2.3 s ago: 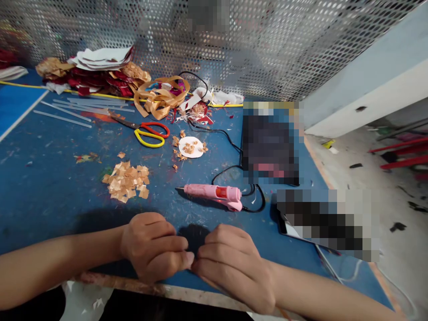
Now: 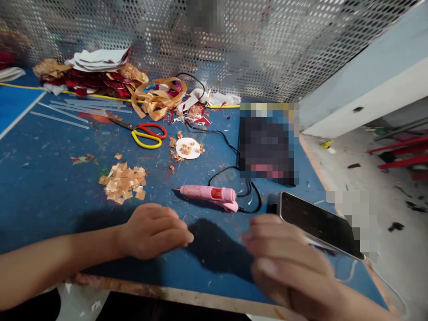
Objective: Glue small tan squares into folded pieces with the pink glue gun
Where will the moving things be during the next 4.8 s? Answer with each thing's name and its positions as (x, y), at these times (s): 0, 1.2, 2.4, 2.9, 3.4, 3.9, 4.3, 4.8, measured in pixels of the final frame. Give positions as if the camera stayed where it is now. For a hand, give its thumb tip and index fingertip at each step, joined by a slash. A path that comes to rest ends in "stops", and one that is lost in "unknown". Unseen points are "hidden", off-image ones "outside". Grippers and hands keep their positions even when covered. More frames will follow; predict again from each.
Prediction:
pink glue gun: (210, 194) (223, 196) (220, 202) (213, 213) (220, 184) (216, 191) (211, 196) (206, 204)
left hand: (185, 242)/(189, 240) (223, 201)/(219, 198) (233, 207)/(225, 203) (225, 208)/(221, 215) (217, 187)/(212, 170) (206, 184)/(203, 192) (197, 190)/(188, 199) (188, 199)/(188, 201)
right hand: (245, 256)/(232, 264) (230, 205)/(231, 198) (214, 210)/(218, 198) (211, 214)/(207, 207) (220, 203)/(219, 206) (213, 209)/(213, 211) (208, 215)/(203, 205) (206, 219)/(199, 207)

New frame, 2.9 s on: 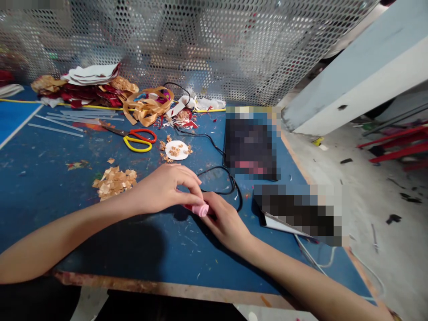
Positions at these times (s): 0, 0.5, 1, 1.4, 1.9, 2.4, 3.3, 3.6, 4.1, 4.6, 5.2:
pink glue gun: (199, 209) (204, 181) (201, 188) (196, 193) (192, 201) (197, 187) (194, 192) (193, 195) (189, 202) (197, 187) (197, 189)
left hand: (204, 201)/(201, 207) (197, 182)/(193, 168) (187, 180)/(187, 188) (181, 187)/(174, 195) (174, 196)/(174, 197) (177, 177)/(187, 172) (173, 193)/(177, 186) (170, 197)/(176, 191) (164, 203)/(171, 199) (175, 181)/(177, 174) (173, 188)/(174, 184)
right hand: (197, 209)/(193, 203) (202, 197)/(204, 202) (197, 204)/(199, 206) (194, 210)/(191, 202) (192, 214)/(187, 204) (197, 203)/(200, 208) (194, 208)/(194, 206) (193, 210)/(191, 206) (192, 216)/(192, 214) (197, 203)/(202, 208) (196, 207)/(198, 207)

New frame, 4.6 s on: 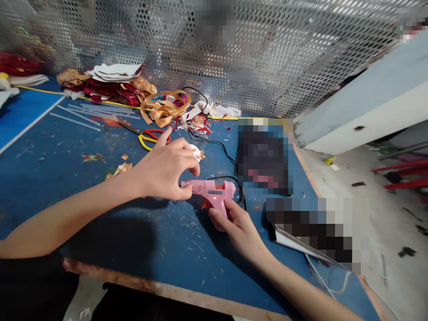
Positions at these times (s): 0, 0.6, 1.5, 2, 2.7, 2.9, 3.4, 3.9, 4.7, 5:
left hand: (190, 183)/(193, 176) (186, 189)/(188, 186) (184, 194)/(186, 188) (187, 191)/(187, 188) (191, 158)/(200, 166) (194, 159)/(201, 166) (205, 177)/(209, 178) (198, 188)/(195, 188) (189, 181)/(198, 184) (191, 186)/(195, 182)

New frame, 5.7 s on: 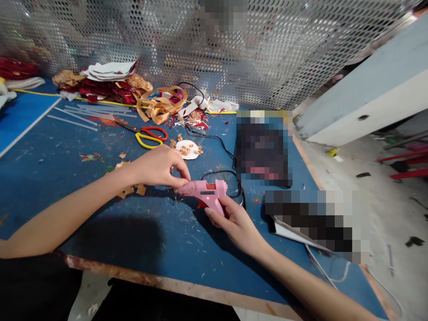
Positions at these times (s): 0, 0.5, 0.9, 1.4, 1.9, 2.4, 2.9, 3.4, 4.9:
pink glue gun: (205, 192) (207, 191) (205, 193) (207, 189) (210, 186) (211, 187) (224, 175) (226, 174) (236, 180)
left hand: (185, 181)/(186, 185) (197, 184)/(193, 187) (192, 185)/(194, 186) (186, 156)/(183, 162) (183, 146)/(167, 156) (149, 118)/(142, 130) (143, 127)/(133, 135) (143, 123)/(135, 136) (182, 211)/(184, 218)
right hand: (204, 208)/(202, 205) (205, 206)/(205, 206) (204, 209)/(201, 204) (207, 206)/(210, 210) (209, 202)/(214, 208) (211, 202)/(208, 194) (220, 189)/(224, 199) (223, 188)/(224, 198) (229, 194)/(232, 203)

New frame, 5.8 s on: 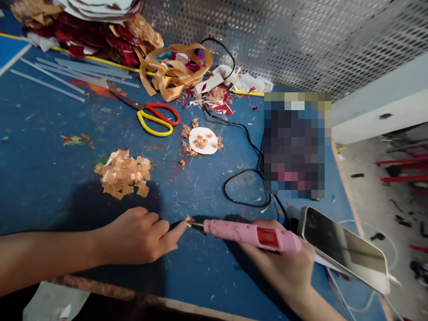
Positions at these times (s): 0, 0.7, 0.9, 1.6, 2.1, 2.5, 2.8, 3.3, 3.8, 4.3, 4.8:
pink glue gun: (251, 235) (245, 235) (245, 235) (227, 246) (273, 197) (233, 201) stops
small tan square piece: (189, 221) (189, 221) (189, 221) (189, 222) (190, 222) (189, 223) (189, 221) (186, 222) (190, 253) (190, 252) (207, 261)
left hand: (174, 242)/(187, 224) (171, 236)/(187, 221) (173, 237)/(188, 221) (173, 240)/(185, 223) (173, 239)/(188, 223) (173, 240)/(188, 223) (169, 246)/(186, 240) (173, 238)/(173, 237) (182, 260)/(186, 257) (187, 259)/(187, 260) (201, 260)/(204, 267)
right hand: (236, 231)/(243, 235) (237, 231)/(242, 232) (239, 232)/(241, 232) (250, 234)/(248, 240) (256, 209)/(264, 226) (249, 225)/(269, 226) (203, 235)/(198, 227) (196, 223)/(191, 223) (194, 248)/(190, 256) (193, 252)/(190, 259) (213, 257)/(213, 247)

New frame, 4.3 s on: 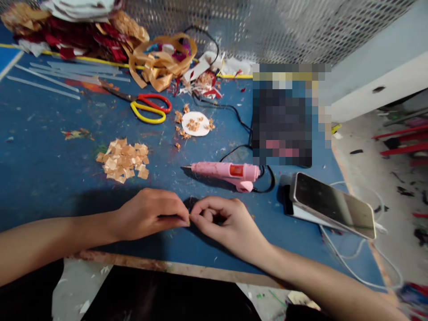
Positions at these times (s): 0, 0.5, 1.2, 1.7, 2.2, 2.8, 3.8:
small tan square piece: (190, 217) (204, 220) (222, 218) (220, 218) (215, 221) (216, 207) (218, 110)
left hand: (187, 221)/(188, 223) (200, 221)/(202, 224) (220, 221)/(219, 223) (213, 218)/(214, 218) (204, 220)/(209, 211) (208, 207)/(202, 197) (199, 213)/(195, 210)
right hand: (192, 217)/(191, 224) (211, 219)/(210, 211) (222, 219)/(222, 222) (221, 218)/(225, 228) (219, 220)/(219, 230) (221, 206)/(216, 204) (220, 116)/(216, 122)

